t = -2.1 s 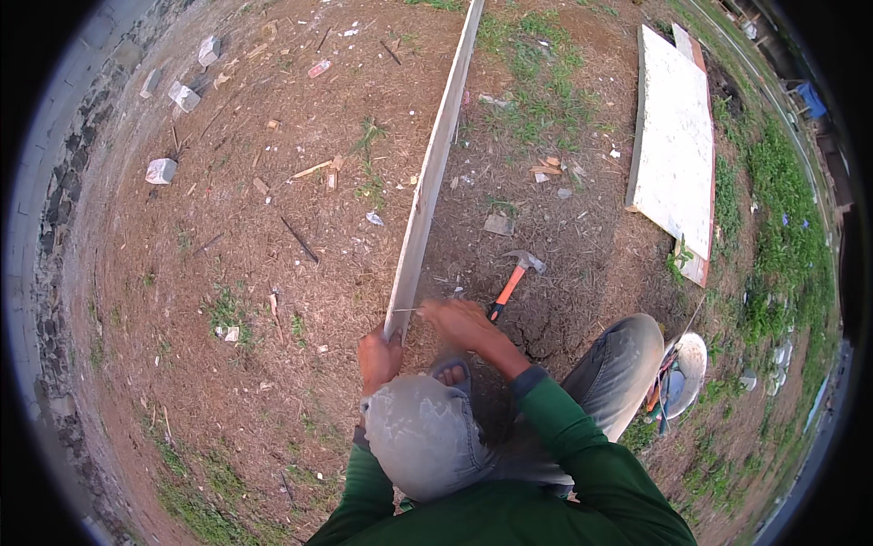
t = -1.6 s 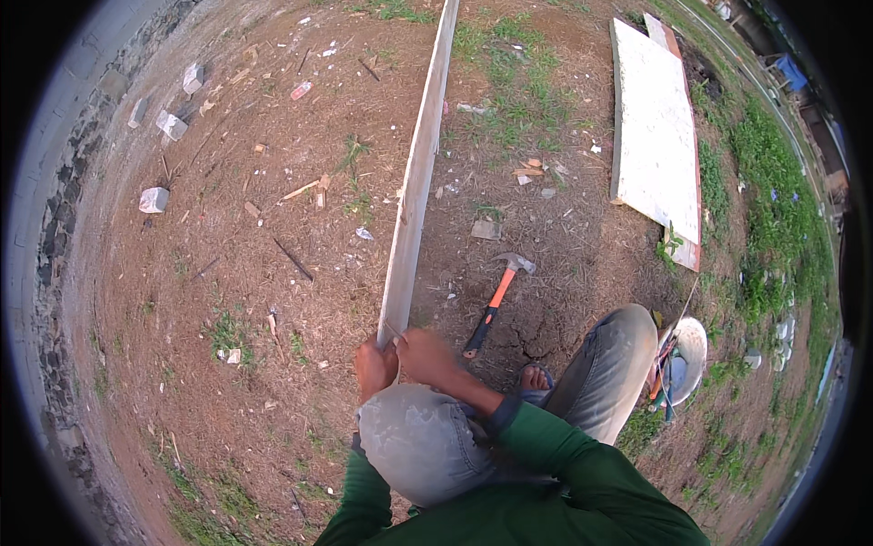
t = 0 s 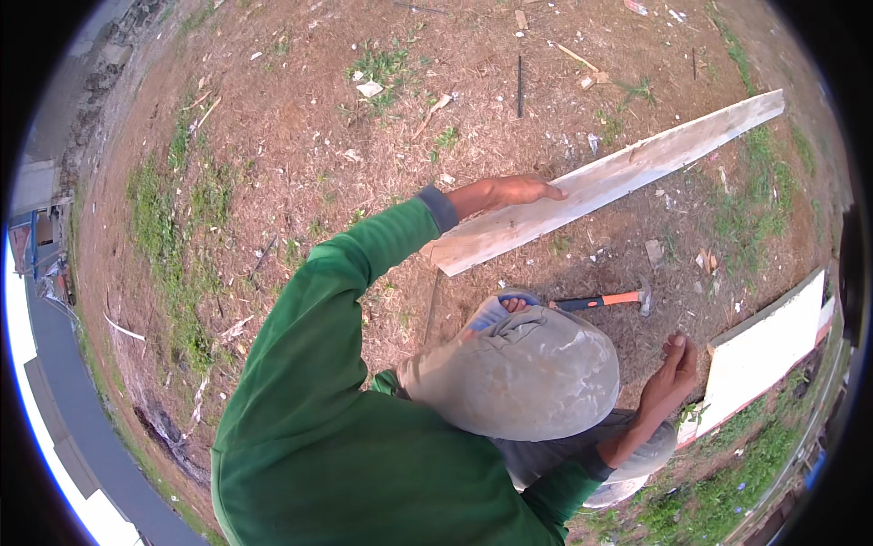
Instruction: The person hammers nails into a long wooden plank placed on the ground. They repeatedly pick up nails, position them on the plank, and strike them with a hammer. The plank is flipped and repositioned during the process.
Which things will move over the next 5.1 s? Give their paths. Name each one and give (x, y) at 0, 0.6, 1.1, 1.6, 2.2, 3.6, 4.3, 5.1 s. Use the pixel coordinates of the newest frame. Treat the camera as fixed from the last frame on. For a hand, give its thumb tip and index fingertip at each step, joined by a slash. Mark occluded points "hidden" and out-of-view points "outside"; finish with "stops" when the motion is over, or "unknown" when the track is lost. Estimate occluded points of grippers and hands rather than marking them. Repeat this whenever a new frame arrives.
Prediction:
long wooden plank: (617, 173) (653, 170) (637, 178) (608, 174) (620, 159) (585, 190) stops
left hand: (567, 196)/(553, 199) (541, 218)/(538, 191) (456, 261)/(457, 243) (402, 276)/(401, 259) (541, 181)/(528, 149) (547, 187)/(532, 156) stops
right hand: (676, 341)/(673, 337) (464, 268)/(469, 269) (582, 250)/(581, 251) (580, 224)/(580, 222) (577, 208)/(577, 220) (592, 234)/(586, 244) (587, 232)/(587, 243) (587, 228)/(579, 250)

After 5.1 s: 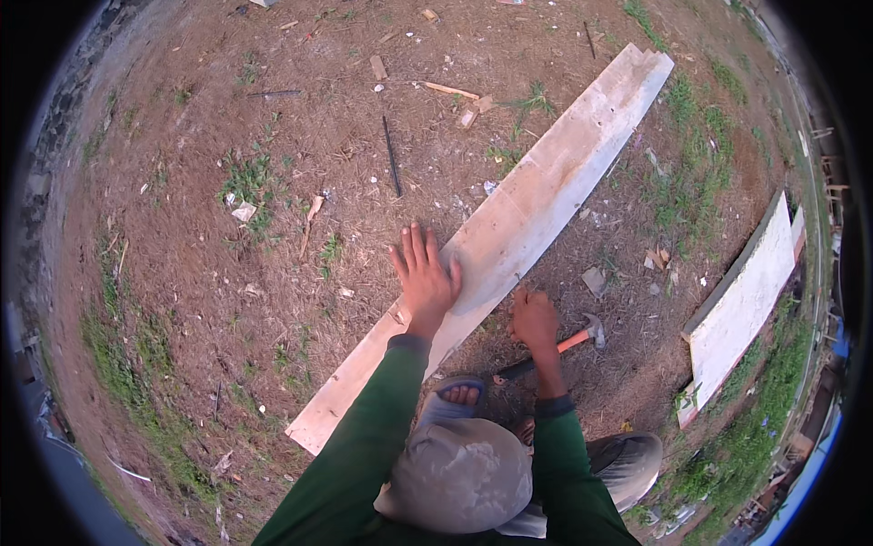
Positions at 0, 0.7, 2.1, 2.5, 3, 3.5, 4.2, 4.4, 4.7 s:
left hand: (452, 257)/(427, 228) (448, 256)/(423, 227) (438, 250)/(417, 223) (435, 241)/(411, 216) (443, 250)/(419, 221) (450, 253)/(424, 225) stops
right hand: (512, 285)/(510, 308) (507, 292)/(508, 300) (479, 287)/(482, 295) (692, 454)/(686, 453) (628, 416)/(639, 407) (437, 361)/(444, 347) (441, 351)/(451, 349) (446, 347)/(454, 347) (448, 343)/(454, 341)

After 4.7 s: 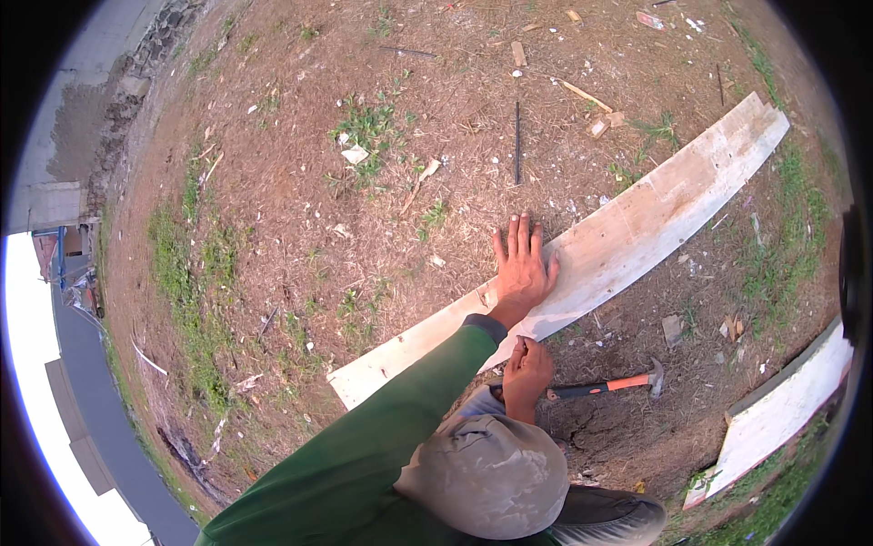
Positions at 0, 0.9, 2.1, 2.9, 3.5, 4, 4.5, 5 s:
claw hammer with orange and black handle: (612, 385) (612, 385) (612, 385) (612, 385) (618, 383) (631, 405) (558, 359) (567, 366)
left hand: (553, 257)/(535, 224) (563, 253)/(543, 221) (548, 254)/(531, 222) (548, 250)/(531, 219) (497, 303)/(493, 268) (492, 313)/(474, 278) (496, 315)/(483, 280) (493, 314)/(485, 282)
right hand: (518, 342)/(523, 342) (524, 351)/(533, 357) (555, 327)/(565, 340) (509, 342)/(499, 342) (568, 362)/(577, 374) (613, 409)/(619, 410) (561, 386)/(558, 395) (559, 396)/(571, 403)

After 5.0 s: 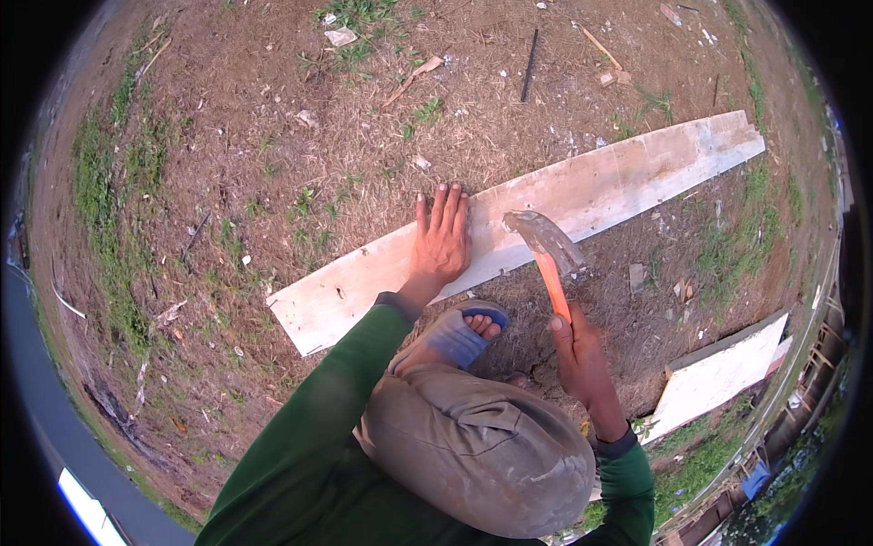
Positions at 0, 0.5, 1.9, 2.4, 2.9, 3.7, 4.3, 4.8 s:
claw hammer with orange and black handle: (557, 293) (541, 324) (562, 307) (562, 307) (562, 307) (553, 310) (636, 231) (647, 250)
left hand: (465, 232)/(461, 196) (466, 233)/(461, 195) (461, 231)/(456, 195) (453, 224)/(451, 192) (453, 208)/(449, 177) (535, 192)/(532, 159) stops
right hand: (551, 323)/(556, 332) (546, 339)/(553, 344) (485, 292)/(483, 297) (646, 402)/(645, 399) (594, 519)/(589, 524) (545, 319)/(556, 315) (628, 228)/(624, 243) (631, 240)/(621, 255)

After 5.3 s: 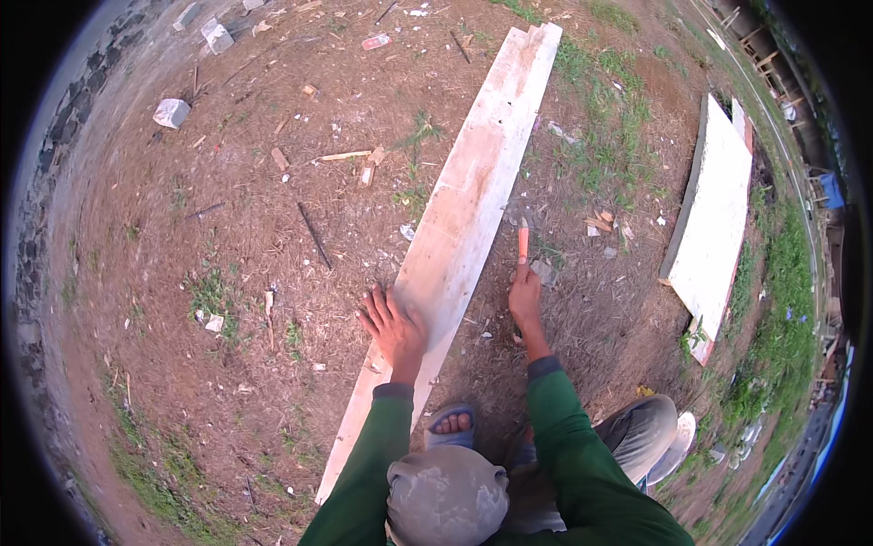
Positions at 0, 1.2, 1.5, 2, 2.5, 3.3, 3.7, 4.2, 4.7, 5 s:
long wooden plank: (452, 243) (452, 243) (452, 243) (452, 243) (452, 243) (432, 265) (509, 166) (522, 145) (514, 173) (514, 173)
claw hammer with orange and black handle: (522, 259) (564, 286) stops
left hand: (409, 307)/(387, 287) (406, 310)/(385, 291) (398, 299)/(378, 281) (366, 316)/(353, 298) (316, 457)/(313, 454) (345, 432)/(318, 429) (431, 272)/(413, 263) (494, 283)/(487, 247) (494, 279)/(489, 247) (490, 263)/(497, 239)
right hand: (520, 255)/(515, 280) (564, 244)/(564, 239) (695, 334)/(698, 329) (691, 449)/(695, 450) (694, 379)/(699, 370) (668, 393)/(668, 383) (665, 398)/(669, 389) (647, 374)/(651, 366) (555, 328)/(573, 308) (556, 325)/(562, 325)

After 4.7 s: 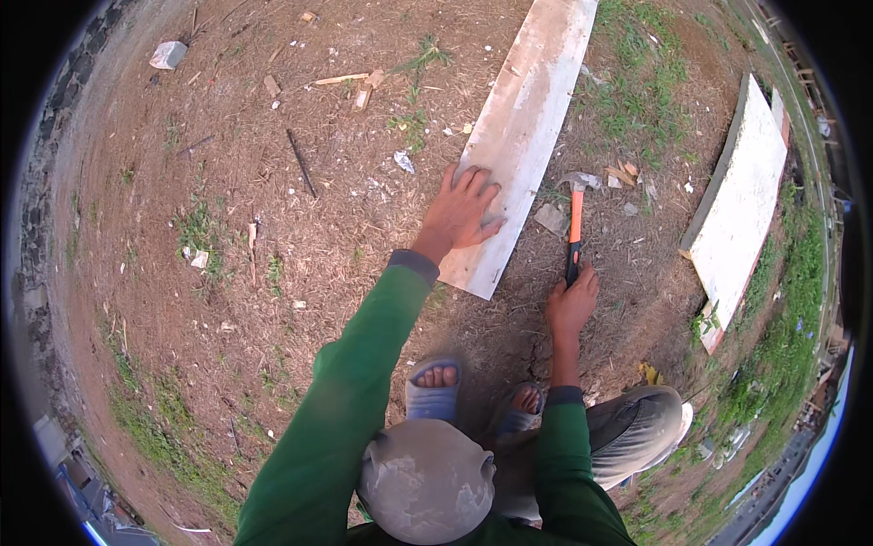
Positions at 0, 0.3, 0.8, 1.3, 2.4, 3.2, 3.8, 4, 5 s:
long wooden plank: (532, 102) (532, 102) (532, 102) (532, 102) (532, 102) (532, 102) (532, 102) (532, 102) (561, 127)
claw hammer with orange and black handle: (576, 235) (575, 242) (523, 325) (538, 342) (514, 323) (515, 341) (495, 374) (498, 373) (535, 392)
left hand: (498, 220)/(495, 184) (494, 201)/(505, 176) (491, 199)/(504, 174) (492, 199)/(504, 176) (492, 197)/(503, 175) (498, 200)/(508, 168) (478, 280)/(500, 276) (457, 321)/(466, 315) (514, 245)/(502, 243)
right hand: (561, 284)/(583, 264) (563, 281)/(569, 282) (532, 361)/(539, 379) (541, 369)/(529, 397) (539, 328)/(545, 353) (519, 383)/(532, 379) (488, 413)/(505, 401) (497, 408)/(514, 391) (532, 426)/(536, 409)

